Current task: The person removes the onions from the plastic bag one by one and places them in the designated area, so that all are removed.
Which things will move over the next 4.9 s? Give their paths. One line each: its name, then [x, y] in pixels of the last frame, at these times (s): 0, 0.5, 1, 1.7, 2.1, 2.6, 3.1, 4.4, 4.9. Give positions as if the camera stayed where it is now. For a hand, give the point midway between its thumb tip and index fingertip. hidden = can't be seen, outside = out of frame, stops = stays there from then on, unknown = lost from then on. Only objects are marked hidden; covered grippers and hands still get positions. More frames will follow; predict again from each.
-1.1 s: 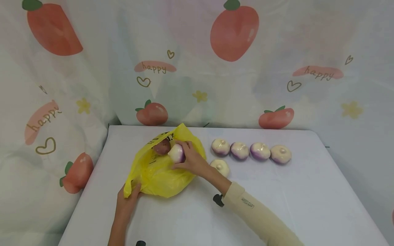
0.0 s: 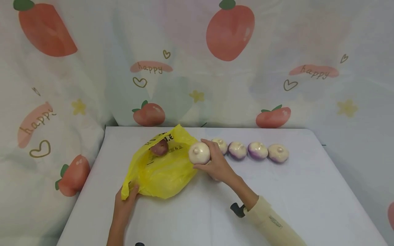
white and purple onion: [199, 154] [215, 153] [230, 155] [239, 160] [240, 166] stops
right hand: [204, 153] [224, 152] [239, 155] [247, 159] [248, 165] [251, 168] [250, 167] [213, 148] [189, 152]

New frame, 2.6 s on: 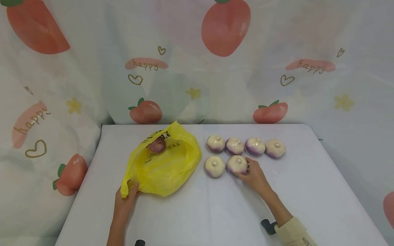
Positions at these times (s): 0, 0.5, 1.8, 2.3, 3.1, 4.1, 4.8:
white and purple onion: [156, 145] [156, 145] [156, 145] [156, 145] [156, 145] [159, 148] [167, 153]
right hand: [248, 164] [247, 163] [210, 145] [186, 149] [170, 145] [165, 146] [174, 150]

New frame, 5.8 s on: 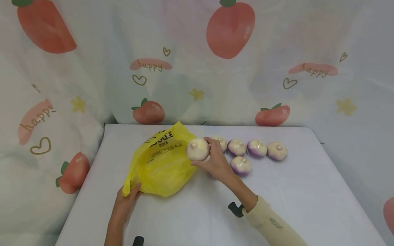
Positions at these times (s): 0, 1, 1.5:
white and purple onion: [198, 150] [258, 153] [263, 168]
right hand: [205, 150] [268, 152] [273, 166]

